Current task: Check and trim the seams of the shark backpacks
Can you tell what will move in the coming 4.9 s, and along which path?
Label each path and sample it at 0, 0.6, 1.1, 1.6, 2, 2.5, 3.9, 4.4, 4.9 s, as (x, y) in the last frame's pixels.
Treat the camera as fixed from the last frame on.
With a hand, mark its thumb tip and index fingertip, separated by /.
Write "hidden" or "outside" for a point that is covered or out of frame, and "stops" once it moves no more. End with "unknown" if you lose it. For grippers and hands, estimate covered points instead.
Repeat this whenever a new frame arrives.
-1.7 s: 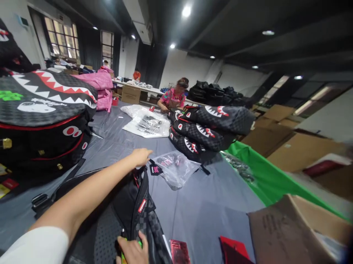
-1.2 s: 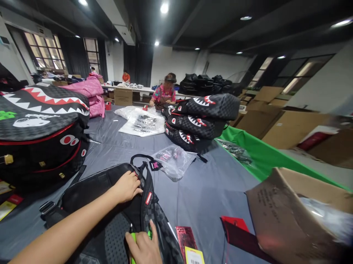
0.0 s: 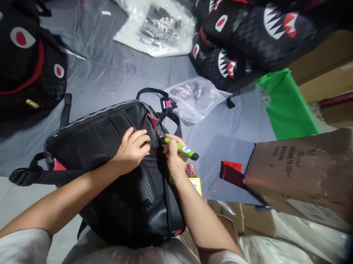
green pen-shaped trimming tool: (181, 148) (176, 148) (182, 151) outside (181, 203) (172, 209) (162, 172) stops
black checkered shark backpack: (119, 172) (114, 165) (121, 151) (161, 261) (159, 233) (157, 217) (145, 201) (143, 201) (142, 202)
left hand: (148, 149)/(148, 148) (150, 150)/(150, 149) (147, 147)/(146, 139) (160, 210)/(133, 205) (139, 154)/(151, 121) (141, 171)/(165, 134) (145, 152)/(152, 126) stops
right hand: (171, 137)/(166, 135) (163, 142)/(163, 149) (168, 141)/(166, 147) (210, 235)/outside (167, 187)/(163, 184) (157, 197)/(154, 187) (154, 172)/(144, 167) stops

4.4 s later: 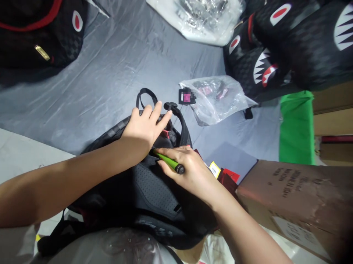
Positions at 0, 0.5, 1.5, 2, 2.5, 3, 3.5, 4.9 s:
green pen-shaped trimming tool: (169, 161) (172, 162) (172, 165) (167, 161) (162, 166) (149, 171) (134, 174) (114, 163)
black checkered shark backpack: (145, 187) (144, 188) (144, 187) (141, 186) (147, 200) (151, 202) (153, 202) (147, 193)
left hand: (154, 139)/(169, 113) (154, 139)/(170, 112) (156, 140)/(171, 113) (152, 139)/(170, 113) (132, 154)/(164, 111) (123, 147)/(154, 115) (113, 142)/(147, 113) (103, 141)/(126, 108)
right hand: (162, 161)/(155, 154) (162, 161)/(157, 155) (160, 158)/(156, 153) (159, 160)/(155, 154) (152, 164)/(148, 156) (140, 171)/(136, 162) (125, 174)/(119, 164) (107, 166)/(103, 160)

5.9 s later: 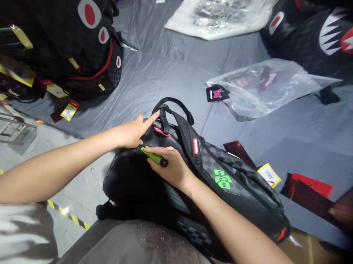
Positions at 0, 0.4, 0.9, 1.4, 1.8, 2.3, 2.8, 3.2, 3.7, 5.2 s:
green pen-shaped trimming tool: (154, 156) (154, 156) (152, 155) (156, 155) (154, 152) (218, 93) (241, 100) (205, 139) (164, 145) (145, 137)
black checkered shark backpack: (185, 187) (186, 186) (183, 186) (184, 184) (174, 184) (169, 171) (175, 176) (183, 194) (176, 193) (151, 170)
small black card with pink logo: (217, 94) (217, 94) (217, 94) (217, 94) (217, 94) (215, 92) (233, 97) (179, 131) hidden hidden
left hand: (141, 141)/(158, 112) (141, 140)/(158, 113) (140, 140)/(158, 113) (140, 139)/(158, 113) (141, 138)/(156, 113) (141, 138)/(157, 113) (142, 136)/(156, 112) (159, 160)/(161, 154) (135, 157)/(122, 137) (140, 153)/(129, 130)
right hand: (149, 160)/(141, 152) (150, 158)/(142, 151) (148, 158)/(141, 151) (150, 156)/(144, 149) (148, 158)/(142, 153) (214, 97)/(221, 94) (232, 96)/(235, 99) (193, 136)/(182, 137) (165, 143)/(157, 146) (148, 141)/(139, 144)

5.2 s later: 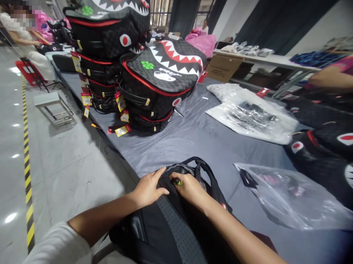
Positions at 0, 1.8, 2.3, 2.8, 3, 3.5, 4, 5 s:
green pen-shaped trimming tool: (177, 181) (210, 148) outside hidden outside outside outside (233, 214)
black checkered shark backpack: (174, 216) hidden (208, 259) outside (347, 263) outside outside outside
clear plastic bag of cards: (290, 195) (290, 195) (290, 195) (290, 195) (290, 195) (290, 195) (225, 154) (247, 165)
right hand: (179, 186)/(170, 184) (211, 149)/(213, 141) outside unknown

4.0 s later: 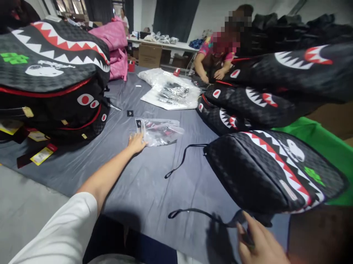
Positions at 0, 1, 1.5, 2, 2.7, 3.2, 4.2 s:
green pen-shaped trimming tool: (220, 233) (168, 183) (116, 202) (96, 198) (188, 220) (166, 228) (183, 212)
black checkered shark backpack: (52, 70) (48, 64) (63, 141) (114, 209) (131, 213) (110, 207) (109, 191)
clear plastic bag of cards: (160, 132) (169, 135) stops
left hand: (148, 144)/(144, 132) (1, 65)/outside unknown

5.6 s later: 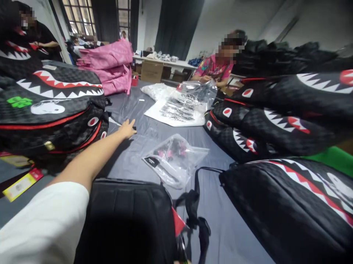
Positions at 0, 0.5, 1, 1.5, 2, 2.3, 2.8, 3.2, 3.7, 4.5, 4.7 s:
black checkered shark backpack: hidden hidden (116, 231) outside hidden outside outside hidden outside outside outside
small black card with pink logo: (134, 129) (143, 142) (154, 158) (152, 163) stops
left hand: (136, 132)/(134, 121) (139, 135)/(140, 134) (150, 165)/(159, 162) outside/(119, 214) unknown

